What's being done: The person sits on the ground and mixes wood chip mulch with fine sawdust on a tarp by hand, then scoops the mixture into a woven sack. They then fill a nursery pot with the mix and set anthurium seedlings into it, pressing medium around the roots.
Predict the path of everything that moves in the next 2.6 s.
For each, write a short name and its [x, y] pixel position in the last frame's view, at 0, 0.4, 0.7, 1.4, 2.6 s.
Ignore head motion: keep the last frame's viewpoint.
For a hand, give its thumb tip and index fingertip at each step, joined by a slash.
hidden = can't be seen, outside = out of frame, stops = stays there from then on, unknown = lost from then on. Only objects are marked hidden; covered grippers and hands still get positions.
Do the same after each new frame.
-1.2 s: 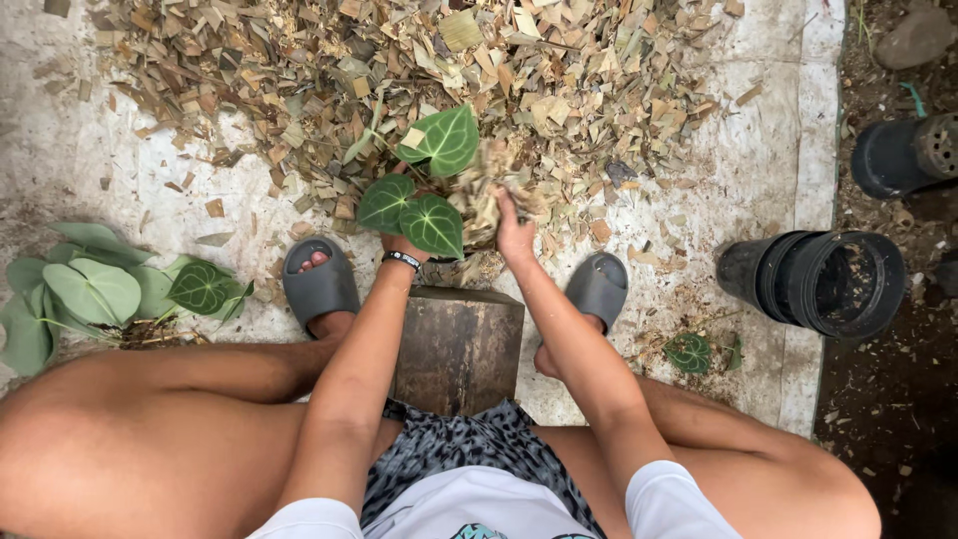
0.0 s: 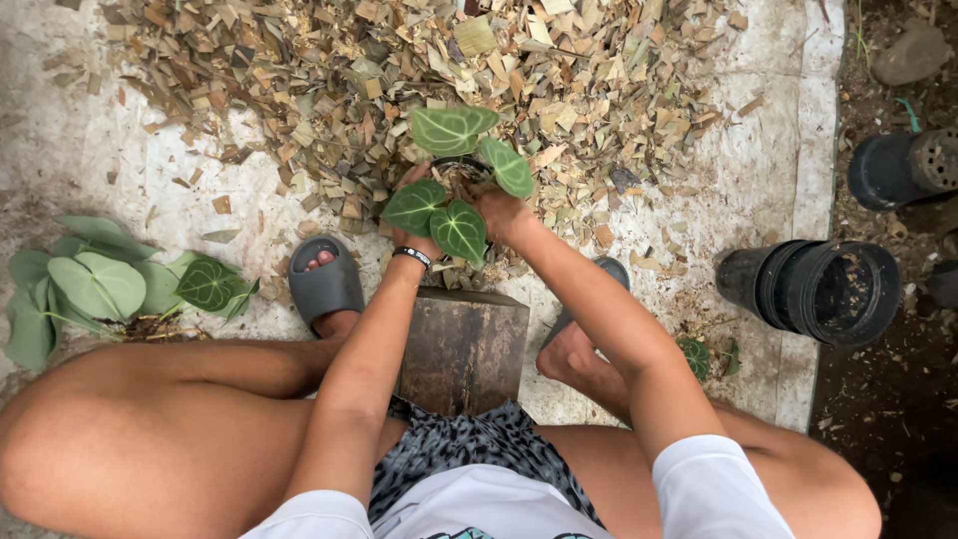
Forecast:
right hand: [479, 210]/[465, 188] [465, 283]/[483, 234] [467, 301]/[480, 256] [514, 247]/[503, 234] [485, 264]/[488, 253]

